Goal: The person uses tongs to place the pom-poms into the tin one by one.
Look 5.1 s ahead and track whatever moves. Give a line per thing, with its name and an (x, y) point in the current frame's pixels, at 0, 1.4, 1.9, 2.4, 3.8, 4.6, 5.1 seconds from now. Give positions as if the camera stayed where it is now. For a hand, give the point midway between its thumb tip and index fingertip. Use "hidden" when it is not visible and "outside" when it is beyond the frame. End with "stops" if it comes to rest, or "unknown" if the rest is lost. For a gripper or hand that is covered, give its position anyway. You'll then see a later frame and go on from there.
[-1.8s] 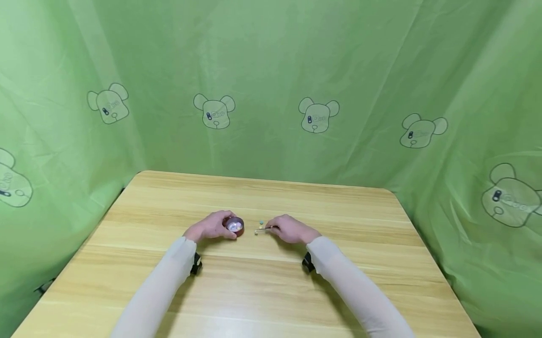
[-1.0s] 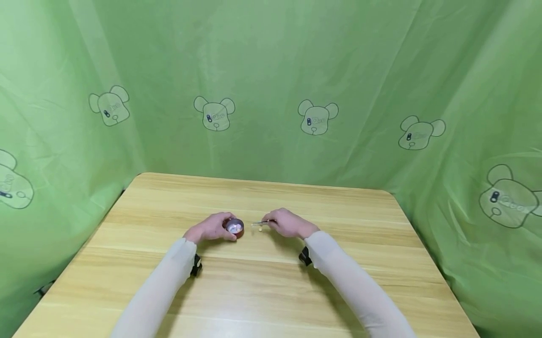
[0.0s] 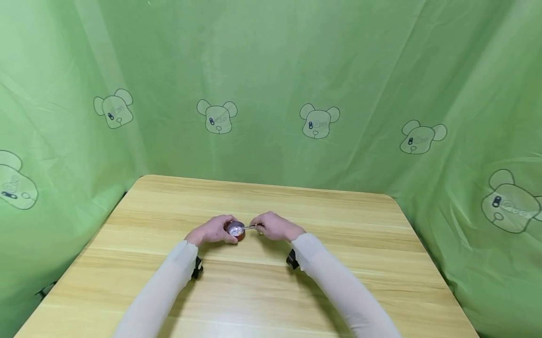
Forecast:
small metal tongs: (252, 227) (253, 228) (256, 227) (266, 224) (273, 229) stops
right hand: (266, 226) (269, 227) (271, 226) (282, 224) (287, 229) stops

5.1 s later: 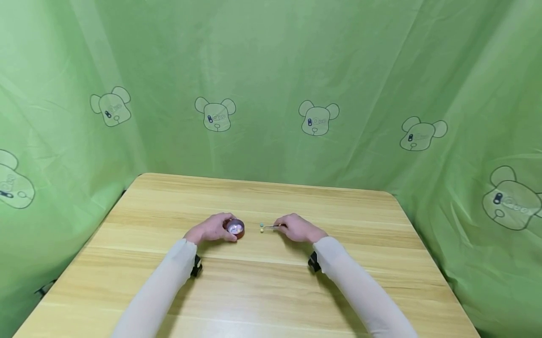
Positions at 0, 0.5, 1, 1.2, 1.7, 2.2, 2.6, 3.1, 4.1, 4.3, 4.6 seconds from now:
small metal tongs: (274, 226) (273, 224) (267, 221) (264, 219) (254, 219) (251, 223) (250, 226) (250, 226) (253, 226) stops
yellow pom-pom: (261, 229) (261, 226) (256, 223) (252, 222) (243, 222) (240, 226) (239, 229) (238, 228) hidden hidden hidden
right hand: (289, 226) (288, 223) (283, 219) (279, 219) (271, 219) (268, 222) stops

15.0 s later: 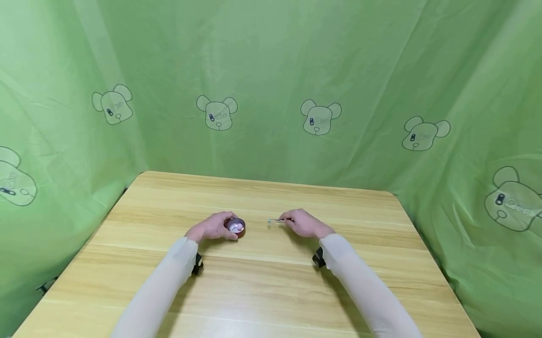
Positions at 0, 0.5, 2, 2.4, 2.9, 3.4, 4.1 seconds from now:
small metal tongs: (280, 220) (272, 217) (250, 224) (252, 226) (259, 225) (280, 223) (305, 229)
light blue pom-pom: (269, 222) (262, 217) (239, 225) hidden hidden hidden hidden
right hand: (294, 220) (287, 216) (266, 223) (267, 225) (273, 223) (292, 224) (319, 231)

